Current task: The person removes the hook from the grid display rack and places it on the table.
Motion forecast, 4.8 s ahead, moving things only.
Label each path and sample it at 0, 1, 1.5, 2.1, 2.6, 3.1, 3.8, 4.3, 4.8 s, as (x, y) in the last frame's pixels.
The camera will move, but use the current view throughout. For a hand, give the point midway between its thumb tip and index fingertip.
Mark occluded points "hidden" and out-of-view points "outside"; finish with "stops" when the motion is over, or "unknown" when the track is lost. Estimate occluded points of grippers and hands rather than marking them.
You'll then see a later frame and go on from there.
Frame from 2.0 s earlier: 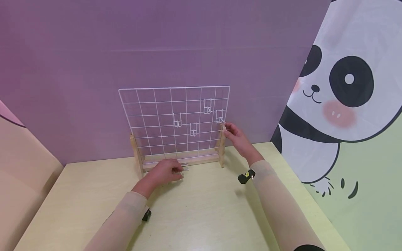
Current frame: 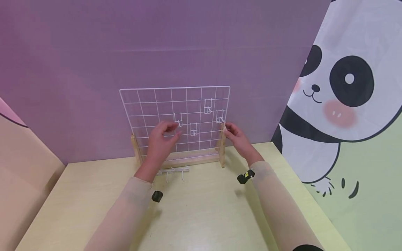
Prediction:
white wire hook: (178, 121) (179, 121) (179, 121) (179, 119) (180, 124) (181, 133) (187, 146) (192, 150) (195, 155)
left hand: (175, 129) (178, 127) (177, 125) (176, 124) (174, 129) (173, 136) (179, 148) (185, 153) (189, 158)

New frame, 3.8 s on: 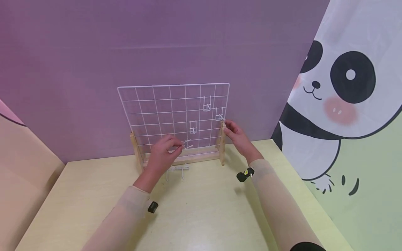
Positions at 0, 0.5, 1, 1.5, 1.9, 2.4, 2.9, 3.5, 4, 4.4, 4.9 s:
white wire hook: (187, 144) (192, 149) (195, 154) (197, 159) (198, 163) stops
left hand: (178, 146) (184, 151) (189, 156) (191, 161) (191, 162) (190, 164) (191, 166) (192, 169) (192, 170) (192, 169) (191, 160)

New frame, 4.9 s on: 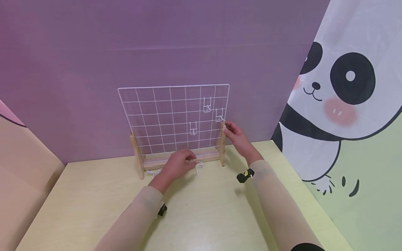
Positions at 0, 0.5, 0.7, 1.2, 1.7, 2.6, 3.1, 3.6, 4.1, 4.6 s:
white wire hook: (193, 129) (193, 129) (193, 129) (193, 129) (194, 129) (193, 127) (194, 126) (199, 131) (203, 136) (207, 142)
left hand: (191, 161) (188, 140) (189, 137) (191, 136) (190, 135) (189, 131) (190, 130) (192, 134) (196, 138) (199, 144)

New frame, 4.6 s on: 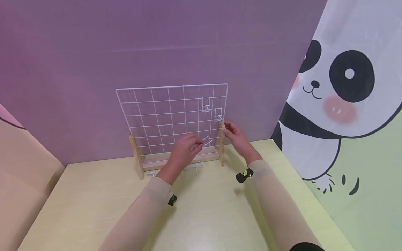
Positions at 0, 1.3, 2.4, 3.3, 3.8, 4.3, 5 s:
white wire hook: (206, 142) (212, 154) (212, 160) (214, 163) stops
left hand: (198, 144) (204, 156) (204, 160) (207, 164) (207, 166) (206, 163) (201, 129)

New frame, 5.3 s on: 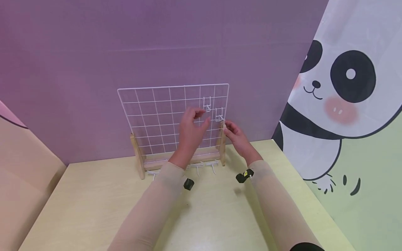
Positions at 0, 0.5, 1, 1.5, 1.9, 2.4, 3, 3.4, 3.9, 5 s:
white wire hook: (207, 105) (207, 105) (206, 105) (205, 101) (204, 101) (199, 108) (193, 118) (183, 128) (175, 140) (163, 161)
left hand: (202, 116) (206, 111) (203, 108) (200, 104) (198, 105) (193, 112) (186, 123) (177, 132) (167, 144) (155, 165)

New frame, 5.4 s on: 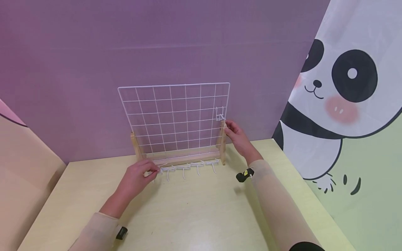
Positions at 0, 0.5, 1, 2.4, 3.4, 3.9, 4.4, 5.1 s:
white wire hook: (163, 170) (163, 175) (163, 176) (161, 178) (161, 180) hidden hidden hidden
left hand: (154, 171) (154, 177) (154, 178) (156, 181) (178, 157) (202, 130) (219, 121) (221, 120)

